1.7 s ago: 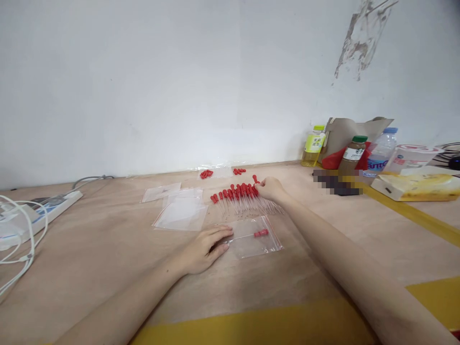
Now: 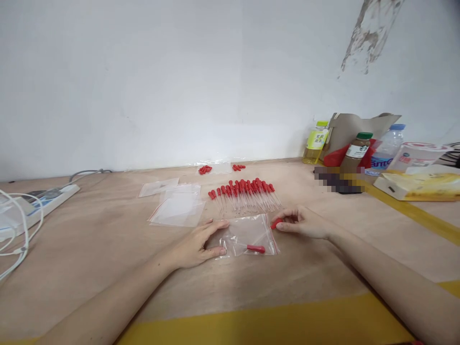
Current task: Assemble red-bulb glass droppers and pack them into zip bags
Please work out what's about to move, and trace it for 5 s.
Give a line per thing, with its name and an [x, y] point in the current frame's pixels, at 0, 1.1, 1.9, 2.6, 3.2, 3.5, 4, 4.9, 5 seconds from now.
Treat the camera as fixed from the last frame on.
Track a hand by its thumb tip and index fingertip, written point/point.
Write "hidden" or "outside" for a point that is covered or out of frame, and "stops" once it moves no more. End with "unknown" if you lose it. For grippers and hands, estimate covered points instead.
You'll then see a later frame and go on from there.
red-bulb glass dropper: [264, 230] [249, 236] [247, 237] [247, 237] [247, 237] [247, 237] [247, 237] hidden hidden
red-bulb glass dropper: hidden hidden hidden [262, 185] [267, 182] [288, 187] [269, 217] [246, 231] [243, 231]
left hand: [224, 251]/[231, 224] [227, 251]/[231, 230] [226, 250]/[233, 232] [226, 251]/[234, 233] [225, 251]/[233, 232] [225, 251]/[235, 237] [225, 250]/[234, 226] [226, 249]/[232, 223] [225, 249]/[233, 227]
right hand: [278, 228]/[273, 226] [264, 236]/[263, 235] [269, 220]/[278, 214] [256, 176]/[257, 180] [256, 176]/[261, 180] [282, 179]/[292, 173] [278, 206]/[285, 205] [261, 225]/[263, 228] [264, 224]/[263, 229]

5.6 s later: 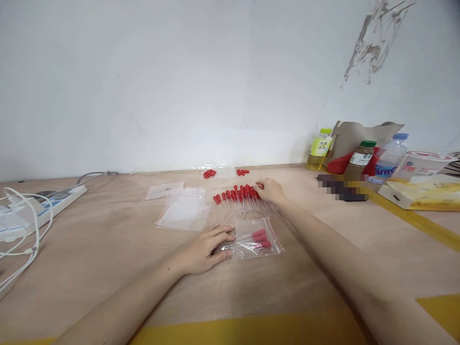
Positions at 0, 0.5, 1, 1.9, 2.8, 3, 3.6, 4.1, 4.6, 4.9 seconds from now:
red-bulb glass dropper: [263, 192] [276, 188] [280, 217] [260, 230] [245, 232] [245, 232] [245, 232] [245, 232] [245, 232] hidden
red-bulb glass dropper: hidden hidden hidden hidden hidden [273, 196] [269, 184] [279, 215] [260, 227] [251, 232]
right hand: [255, 186]/[255, 186] [272, 173]/[272, 176] [290, 205]/[293, 209] [272, 226]/[273, 229] [273, 208]/[272, 207] [267, 190]/[266, 185] [265, 169]/[267, 174] [292, 199]/[295, 203] [268, 226]/[268, 223] [268, 231]/[266, 229]

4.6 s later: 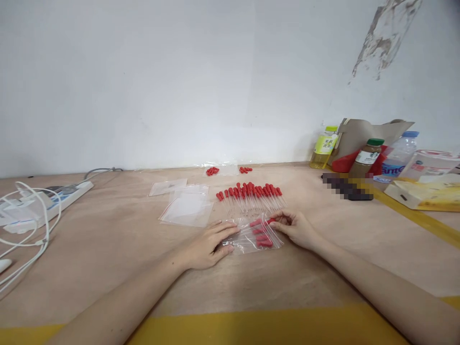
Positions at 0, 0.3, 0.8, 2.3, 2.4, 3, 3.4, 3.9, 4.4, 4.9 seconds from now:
clear zip bag: [253, 234] [253, 235] [255, 234] [295, 200] stops
clear zip bag: hidden hidden hidden [189, 202] [188, 203] [208, 226] [210, 233] [226, 253] [228, 243] [232, 238]
red-bulb glass dropper: [262, 224] [253, 229] [250, 230] hidden hidden hidden hidden hidden hidden hidden
red-bulb glass dropper: hidden hidden hidden hidden hidden [281, 199] [277, 174] [267, 215] [270, 212] [262, 221]
left hand: [233, 249]/[242, 230] [233, 248]/[243, 230] [233, 248]/[244, 234] [198, 216]/[199, 215] [198, 215]/[199, 215] [213, 237]/[218, 221] [217, 246]/[222, 233] [218, 246]/[225, 237] [226, 252]/[233, 234] [232, 255]/[239, 226]
right hand: [270, 223]/[270, 220] [270, 228]/[269, 226] [271, 216]/[271, 217] [299, 207]/[316, 221] [297, 204]/[312, 216] [274, 193]/[280, 196] [272, 171]/[274, 175] [272, 218]/[271, 217] [275, 204]/[279, 201] [268, 218]/[272, 215]

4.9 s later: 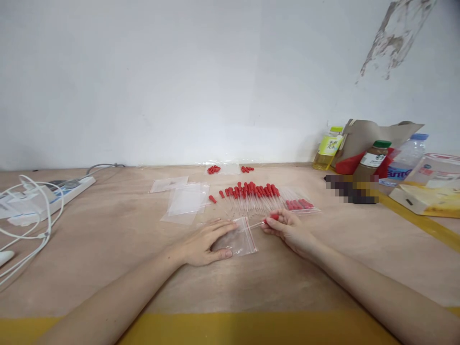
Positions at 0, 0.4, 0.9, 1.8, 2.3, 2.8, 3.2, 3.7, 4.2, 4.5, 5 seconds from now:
clear zip bag: [231, 238] [230, 237] [229, 237] [238, 236] [238, 230] [241, 228] [245, 232] [243, 232] stops
red-bulb glass dropper: [262, 221] [248, 237] [242, 237] [240, 242] [241, 230] stops
red-bulb glass dropper: hidden hidden hidden hidden hidden [274, 193] [284, 188] [283, 209] [258, 220] [252, 224] [244, 234]
left hand: [230, 255]/[239, 226] [231, 254]/[239, 225] [233, 253]/[242, 228] [230, 250]/[236, 236] [226, 243]/[236, 235] [225, 241]/[238, 233] [226, 245]/[238, 228] [226, 245]/[238, 229] [226, 244]/[237, 224] [227, 245]/[238, 225] [228, 245]/[239, 228]
right hand: [268, 219]/[273, 216] [257, 241]/[259, 238] [255, 239]/[253, 234] [256, 235]/[262, 241] [265, 213]/[268, 219] [267, 184]/[268, 184] [291, 168]/[293, 173] [294, 191]/[299, 197] [272, 213]/[275, 213] [262, 221]/[264, 220] [257, 225]/[257, 228]

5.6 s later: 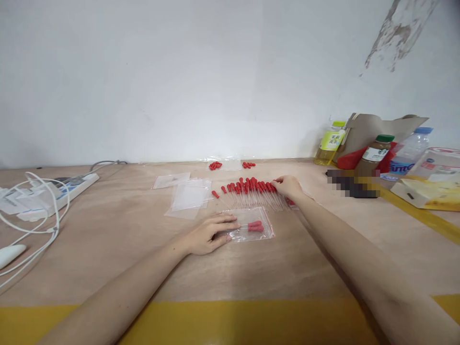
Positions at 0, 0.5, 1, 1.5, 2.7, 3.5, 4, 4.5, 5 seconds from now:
red-bulb glass dropper: [280, 190] [289, 184] [276, 209] [255, 218] [246, 224] [246, 224] [246, 224] hidden hidden
red-bulb glass dropper: hidden hidden hidden hidden hidden [274, 191] [277, 204] [258, 220] [249, 222]
right hand: [272, 183]/[274, 183] [291, 167]/[295, 168] [285, 194]/[291, 197] [261, 218]/[265, 217] [263, 216]/[264, 224] [267, 178]/[268, 179] [286, 186]/[290, 191] [269, 221]/[268, 213] [262, 217]/[264, 212]

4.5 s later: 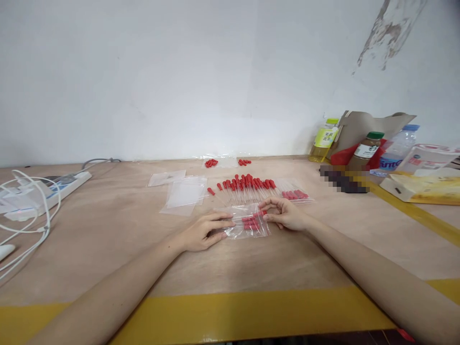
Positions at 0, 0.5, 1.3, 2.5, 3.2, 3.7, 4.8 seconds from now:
red-bulb glass dropper: [252, 216] [244, 217] [241, 217] [241, 217] hidden hidden hidden
red-bulb glass dropper: hidden hidden [269, 189] [275, 199] [258, 210] [246, 216] hidden
right hand: [263, 216]/[263, 208] [256, 212]/[258, 207] [261, 185]/[261, 185] [283, 187]/[289, 187] [266, 207]/[271, 205] [258, 213]/[257, 210] [254, 218]/[260, 220]

